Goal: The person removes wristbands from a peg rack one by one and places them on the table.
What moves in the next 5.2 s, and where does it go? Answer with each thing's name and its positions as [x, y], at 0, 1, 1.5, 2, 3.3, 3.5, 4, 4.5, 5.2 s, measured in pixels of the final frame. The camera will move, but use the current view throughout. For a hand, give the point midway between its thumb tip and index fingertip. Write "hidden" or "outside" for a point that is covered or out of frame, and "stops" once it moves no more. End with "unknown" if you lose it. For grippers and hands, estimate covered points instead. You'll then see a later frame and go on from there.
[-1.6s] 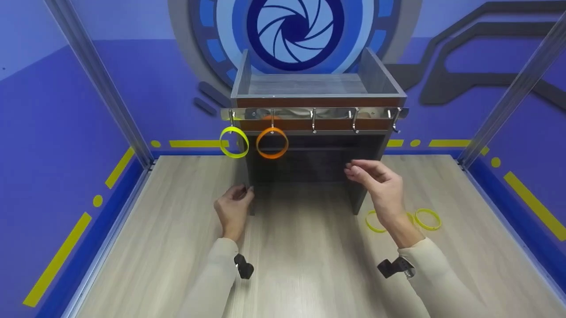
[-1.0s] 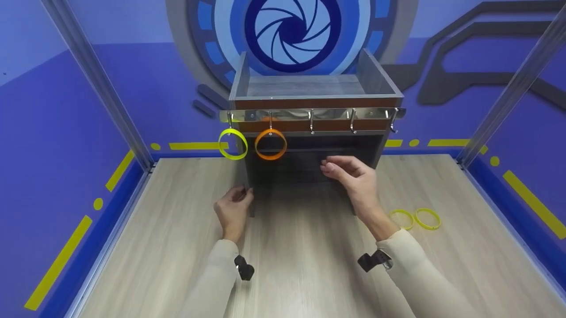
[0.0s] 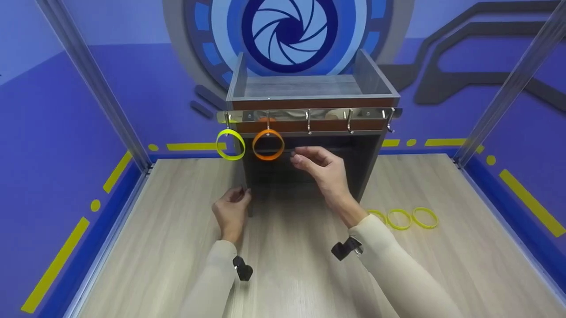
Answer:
orange wristband: [268, 145] [266, 145] [265, 145] [268, 143] [324, 167] [332, 174] [354, 181] [375, 196] [401, 207]
right hand: [300, 160] [283, 156] [284, 151] [288, 149] [342, 174] [349, 179] [371, 188] [390, 200] [417, 211]

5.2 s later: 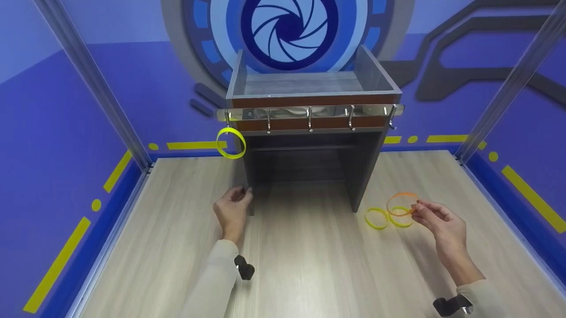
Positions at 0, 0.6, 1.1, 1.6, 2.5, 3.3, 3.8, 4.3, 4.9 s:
orange wristband: [403, 204] [429, 215] [441, 228] [445, 235] stops
right hand: [419, 208] [444, 217] [456, 230] [461, 238] [464, 235] [436, 204] [414, 193] [391, 182] [364, 174]

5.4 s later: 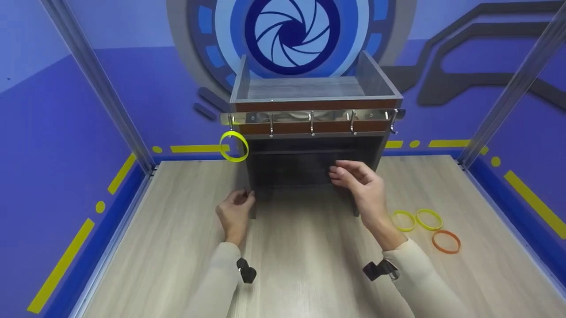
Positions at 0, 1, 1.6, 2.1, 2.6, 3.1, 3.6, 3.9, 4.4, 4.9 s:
yellow wristband: [233, 146] [233, 146] [233, 146] [233, 146] [233, 146] [234, 146] [233, 148] [231, 147] [231, 140] [247, 130]
right hand: [341, 171] [305, 160] [286, 155] [273, 152] [260, 149] [251, 149] [249, 151] [247, 148] [250, 145] [267, 135]

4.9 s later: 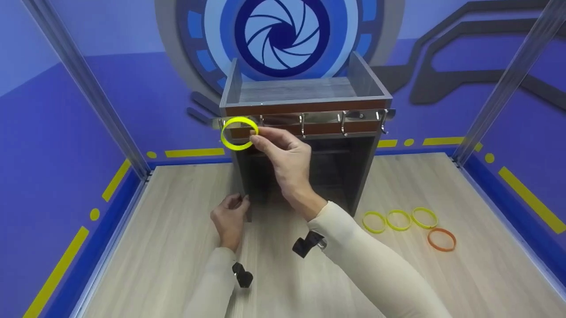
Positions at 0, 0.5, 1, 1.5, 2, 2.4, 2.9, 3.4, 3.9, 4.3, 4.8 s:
yellow wristband: [240, 133] [270, 125] [310, 125] [339, 136] [372, 144] [395, 150] [412, 177] [415, 201] [411, 225] [409, 236] [409, 240]
right hand: [258, 139] [289, 131] [329, 133] [356, 143] [389, 151] [411, 158] [428, 185] [429, 207] [426, 224] [421, 234] [421, 240]

